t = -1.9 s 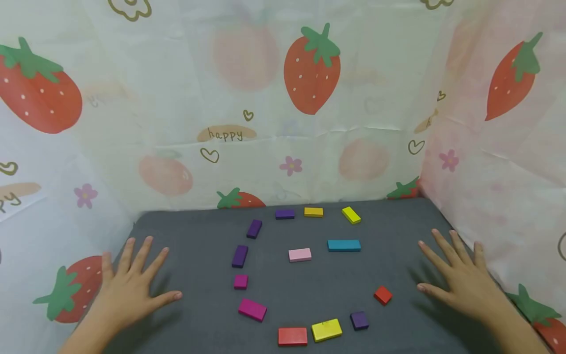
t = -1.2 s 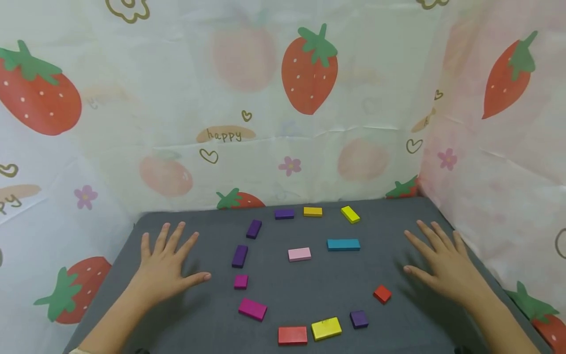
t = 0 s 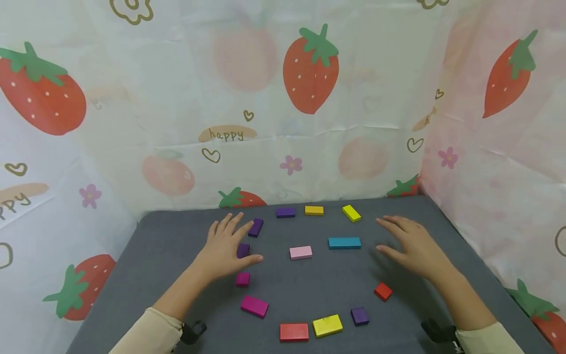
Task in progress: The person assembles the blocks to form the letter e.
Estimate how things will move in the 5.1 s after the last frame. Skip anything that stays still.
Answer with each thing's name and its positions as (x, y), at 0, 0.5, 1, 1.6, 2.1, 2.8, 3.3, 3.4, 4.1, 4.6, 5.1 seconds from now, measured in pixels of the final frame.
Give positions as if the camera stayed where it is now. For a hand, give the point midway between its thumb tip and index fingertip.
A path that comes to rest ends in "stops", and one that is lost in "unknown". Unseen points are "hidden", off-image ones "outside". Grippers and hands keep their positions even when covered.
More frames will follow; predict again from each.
long blue block: (344, 243) (344, 243) (344, 243) (344, 243) (344, 243) (344, 243) (339, 244) (339, 244) (334, 244) (328, 244) (327, 246)
right hand: (368, 232) (353, 229) (343, 229) (334, 230) (330, 234) (330, 237) (329, 238) (329, 238) (325, 237) (320, 238) (318, 239)

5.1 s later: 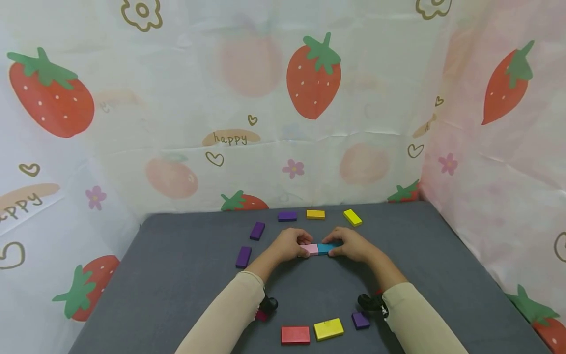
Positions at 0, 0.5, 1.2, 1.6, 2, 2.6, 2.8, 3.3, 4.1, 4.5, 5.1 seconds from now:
left hand: (306, 242) (307, 241) (307, 242) (313, 241) (318, 241) stops
right hand: (319, 242) (319, 242) (319, 242) (324, 236) (334, 221) (342, 211) (343, 211) (342, 212) (344, 213) (343, 215) (338, 221)

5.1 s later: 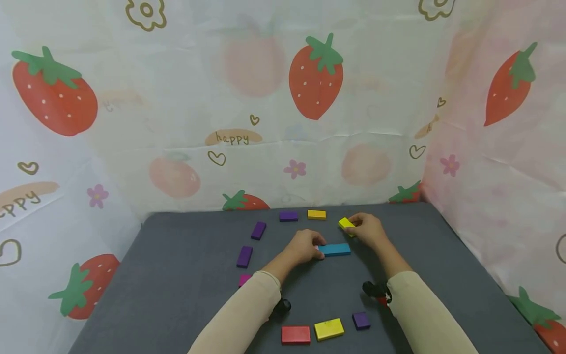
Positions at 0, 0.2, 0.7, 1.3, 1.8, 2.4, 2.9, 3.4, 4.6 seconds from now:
right hand: (340, 221) (339, 224) (337, 228) (337, 229) (338, 229) (337, 227) (332, 215) (324, 210) (312, 211)

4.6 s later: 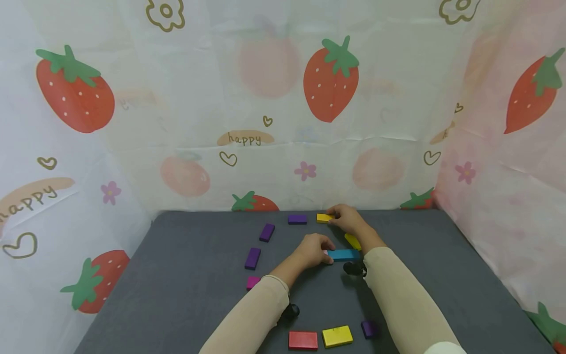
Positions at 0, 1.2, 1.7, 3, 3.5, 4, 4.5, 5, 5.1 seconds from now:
golden-yellow block: (325, 218) (327, 219) (332, 226) (334, 229) stops
right hand: (321, 214) (324, 215) (328, 221) (330, 225) (330, 224) (330, 224) (333, 223) (341, 231) (342, 232)

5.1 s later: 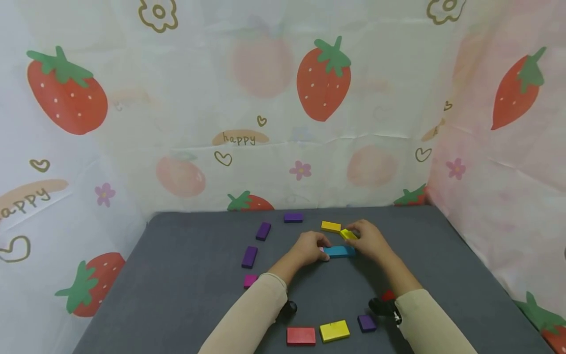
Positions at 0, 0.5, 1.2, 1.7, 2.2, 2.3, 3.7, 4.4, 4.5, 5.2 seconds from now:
purple rectangular block: (294, 217) (294, 217) (294, 217) (294, 217) (294, 217) (294, 217) (293, 218) (296, 217) (298, 218) (308, 223)
left hand: (324, 247) (324, 247) (324, 247) (322, 237) (300, 214) (297, 212) (288, 214) (290, 213) (291, 214) (302, 219)

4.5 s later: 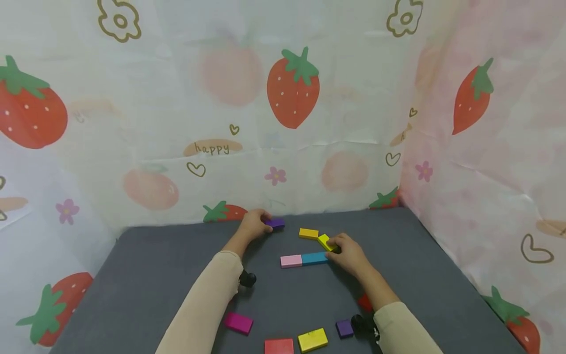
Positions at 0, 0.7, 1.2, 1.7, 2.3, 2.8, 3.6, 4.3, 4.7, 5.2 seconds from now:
purple rectangular block: (276, 225) (286, 230) (290, 234) stops
left hand: (269, 221) (280, 225) (283, 229) (283, 230) (284, 231) (284, 231) (279, 228) (252, 222) (243, 227) (243, 232)

